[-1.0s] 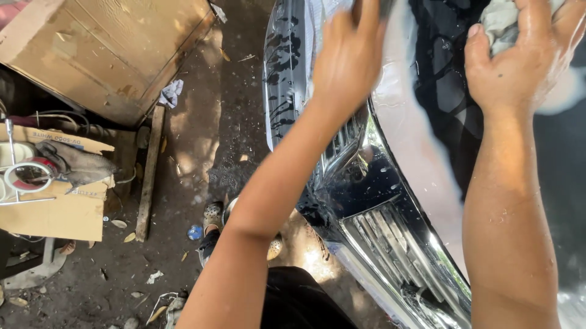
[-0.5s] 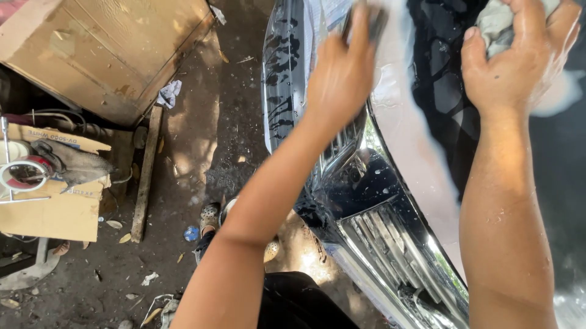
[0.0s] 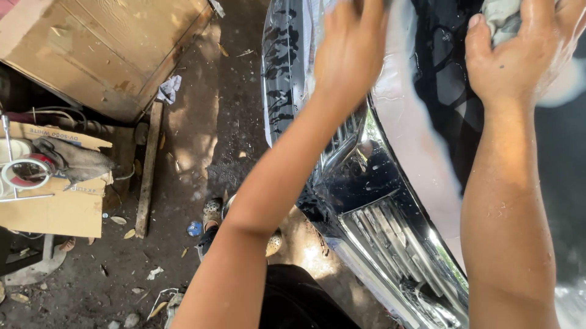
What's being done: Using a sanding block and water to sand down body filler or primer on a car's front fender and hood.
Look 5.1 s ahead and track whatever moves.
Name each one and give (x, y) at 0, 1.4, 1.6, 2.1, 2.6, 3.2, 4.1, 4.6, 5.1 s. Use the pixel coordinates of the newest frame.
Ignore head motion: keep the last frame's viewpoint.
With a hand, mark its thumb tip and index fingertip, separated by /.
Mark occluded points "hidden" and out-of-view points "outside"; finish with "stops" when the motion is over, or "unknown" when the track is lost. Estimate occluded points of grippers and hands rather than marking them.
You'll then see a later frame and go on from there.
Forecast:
dark sanding block: (366, 6) outside outside outside outside (365, 46) (371, 46) (374, 46) hidden
left hand: (378, 29)/(368, 8) (394, 2)/outside outside (372, 7)/outside (372, 15)/outside (373, 49)/(362, 2) (374, 12)/outside (388, 49)/(375, 16) (388, 9)/outside
right hand: (487, 45)/(512, 11) (488, 43)/(511, 9) (488, 43)/(511, 9) (490, 45)/(510, 13) (491, 44)/(511, 12) (491, 44)/(512, 10) (491, 42)/(512, 10) (500, 43)/(501, 34) (496, 41)/(517, 4)

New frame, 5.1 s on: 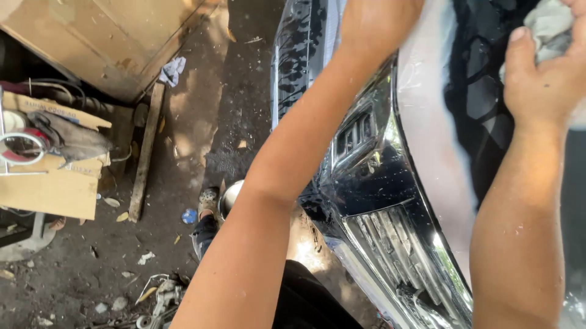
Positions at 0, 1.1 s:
left hand: (418, 4)/outside outside

